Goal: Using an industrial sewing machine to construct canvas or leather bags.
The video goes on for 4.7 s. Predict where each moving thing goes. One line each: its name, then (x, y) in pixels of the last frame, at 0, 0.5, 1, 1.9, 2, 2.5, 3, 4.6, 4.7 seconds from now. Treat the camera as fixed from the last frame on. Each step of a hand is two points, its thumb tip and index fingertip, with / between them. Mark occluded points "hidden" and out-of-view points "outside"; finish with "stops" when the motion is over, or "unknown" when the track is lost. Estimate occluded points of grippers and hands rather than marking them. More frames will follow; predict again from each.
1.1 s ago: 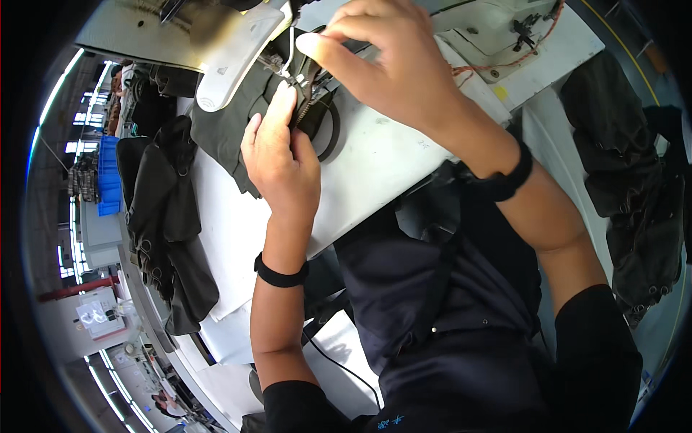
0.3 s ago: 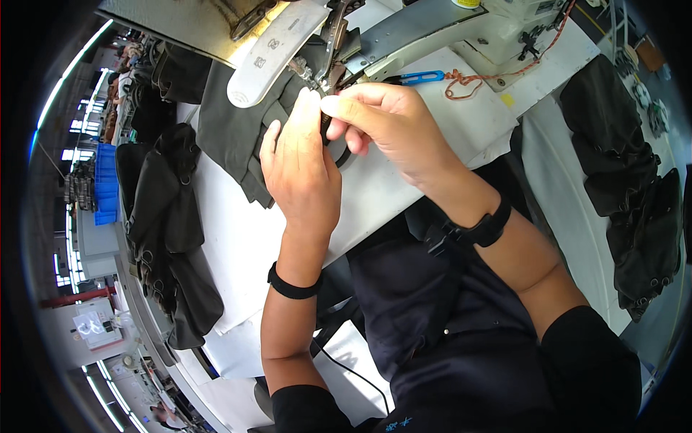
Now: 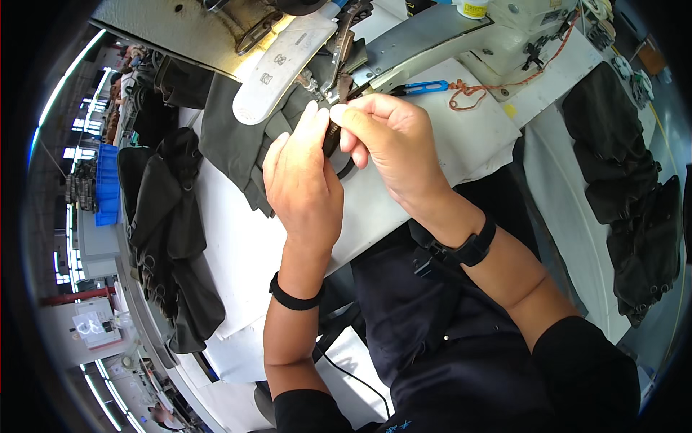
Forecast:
dark olive canvas bag with zipper and loop handles: (266, 132) (260, 132) (262, 131) (254, 135) (254, 134) (262, 136) (250, 123) (253, 137) (253, 138)
left hand: (312, 152)/(324, 113) (310, 140)/(321, 110) (317, 123)/(313, 111) (309, 120)/(311, 108) (309, 120)/(311, 108) (294, 109)/(297, 73) (293, 95)/(311, 69) (299, 130)/(303, 104) (298, 130)/(303, 103)
right hand: (339, 112)/(336, 121) (335, 101)/(333, 116) (336, 69)/(341, 87) (330, 72)/(330, 84) (329, 72)/(330, 85) (420, 71)/(391, 91) unknown

